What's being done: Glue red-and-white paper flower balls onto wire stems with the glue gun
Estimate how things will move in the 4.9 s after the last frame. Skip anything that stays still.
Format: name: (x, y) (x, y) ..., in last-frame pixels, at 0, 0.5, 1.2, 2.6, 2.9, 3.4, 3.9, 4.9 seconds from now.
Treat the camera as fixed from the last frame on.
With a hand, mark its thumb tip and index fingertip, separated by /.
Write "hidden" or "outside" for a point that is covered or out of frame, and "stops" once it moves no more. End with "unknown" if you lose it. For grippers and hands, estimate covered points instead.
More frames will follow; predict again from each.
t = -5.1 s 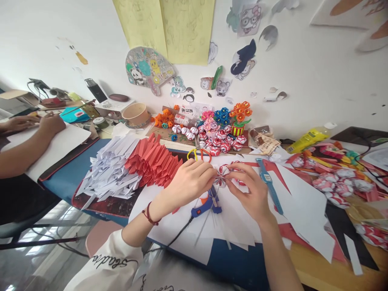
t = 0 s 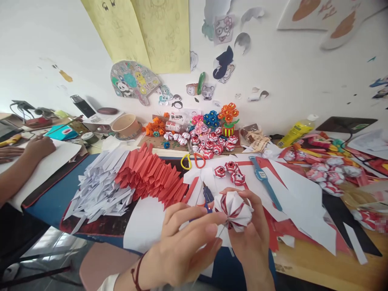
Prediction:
red-and-white paper flower ball on a wire stem: (233, 211) (232, 208) (230, 210) (233, 201) (234, 197) (233, 173) (235, 166) (219, 137)
left hand: (209, 232)/(219, 229) (205, 227)/(218, 231) (201, 227)/(217, 228) (213, 231)/(227, 216) (212, 237)/(223, 221) (209, 271)/(221, 263) (185, 232)/(193, 217) (199, 183)/(205, 184)
right hand: (250, 221)/(239, 195) (247, 217)/(237, 194) (245, 217)/(236, 196) (246, 207)/(242, 190) (244, 201)/(243, 187) (242, 179)/(243, 165) (243, 173)/(243, 158) (243, 179)/(271, 128)

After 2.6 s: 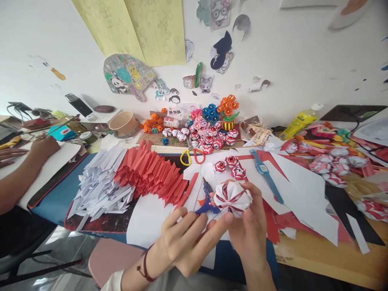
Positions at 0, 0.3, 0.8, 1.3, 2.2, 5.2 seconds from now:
red-and-white paper flower ball on a wire stem: (232, 198) (233, 193) (232, 169) (234, 162) (216, 131) hidden
left hand: (211, 229)/(225, 214) (210, 235)/(221, 218) (207, 271)/(219, 262) (184, 230)/(191, 215) (197, 180)/(203, 181) (179, 186)/(182, 188)
right hand: (246, 204)/(242, 186) (244, 198)/(242, 182) (242, 175)/(243, 160) (243, 168)/(242, 153) (241, 176)/(271, 119) unknown

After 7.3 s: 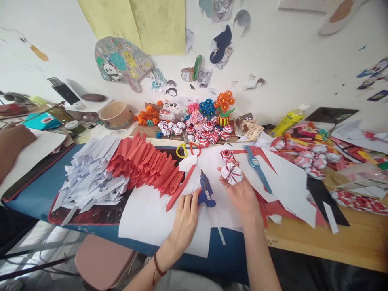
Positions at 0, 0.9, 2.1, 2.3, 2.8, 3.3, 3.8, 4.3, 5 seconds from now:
blue hot glue gun: (206, 194) (194, 188) (190, 192) (191, 193) (187, 196) (198, 200) (186, 198) stops
red-and-white paper flower ball: (232, 172) (215, 174) (223, 179) (215, 176) stops
left hand: (197, 204)/(200, 188) (187, 200)/(190, 191) (180, 204)/(184, 199) (180, 206)/(182, 199) (179, 206)/(183, 209) (188, 213)/(193, 200) (178, 209)/(182, 213) (178, 208)/(183, 216) (178, 204)/(185, 214)
right hand: (237, 172)/(225, 165) (221, 171)/(217, 167) (222, 183)/(225, 174) (224, 193)/(225, 183) (210, 197)/(207, 192) (209, 210)/(206, 218) (201, 211)/(198, 228) (194, 209)/(190, 224) (205, 203)/(201, 197)

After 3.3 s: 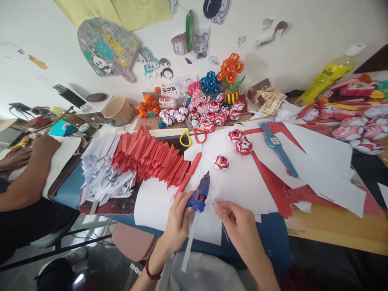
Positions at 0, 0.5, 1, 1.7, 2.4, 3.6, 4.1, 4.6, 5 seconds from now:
blue hot glue gun: (201, 192) (190, 190) (187, 189) (185, 189) (189, 188) (180, 192) (174, 196) (171, 195) (177, 192)
red-and-white paper flower ball: (222, 162) (222, 162) (222, 162) (222, 162) (226, 163) (237, 165) stops
thin wire stem: hidden hidden hidden hidden hidden (203, 187) (203, 184) (207, 205) (217, 205)
left hand: (192, 206)/(197, 192) (182, 202)/(188, 204) (181, 201)/(190, 208) (180, 198)/(189, 206) (184, 195)/(192, 206) (176, 206)/(185, 214) (167, 208)/(178, 218) (167, 208)/(174, 219) (172, 205)/(184, 211)
right hand: (215, 202)/(214, 209) (206, 203)/(206, 219) (200, 200)/(198, 215) (211, 194)/(207, 188) (216, 195)/(219, 180) (202, 196)/(207, 199) (205, 190)/(205, 196) (213, 194)/(211, 200) (221, 197)/(222, 202)

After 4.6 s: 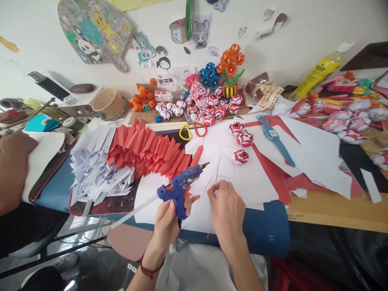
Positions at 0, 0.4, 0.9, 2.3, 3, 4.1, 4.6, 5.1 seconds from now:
blue hot glue gun: (178, 188) (184, 184) (193, 178) (173, 184) (171, 183) (223, 188) (221, 185) (221, 185)
thin wire stem: (213, 196) (222, 196) (222, 194) (222, 193) (223, 195) (278, 184) (300, 179) (317, 158)
left hand: (175, 201)/(182, 213) (181, 198)/(192, 203) (188, 187)/(197, 194) (170, 195)/(179, 206) (169, 195)/(176, 206) (211, 197)/(218, 183) (208, 192)/(216, 179) (209, 195)/(214, 179)
right hand: (218, 186)/(216, 192) (226, 188)/(227, 194) (221, 190)/(219, 190) (204, 197)/(205, 204) (212, 216)/(207, 211) (306, 218)/(313, 212) (381, 215)/(367, 201) outside/(376, 172)

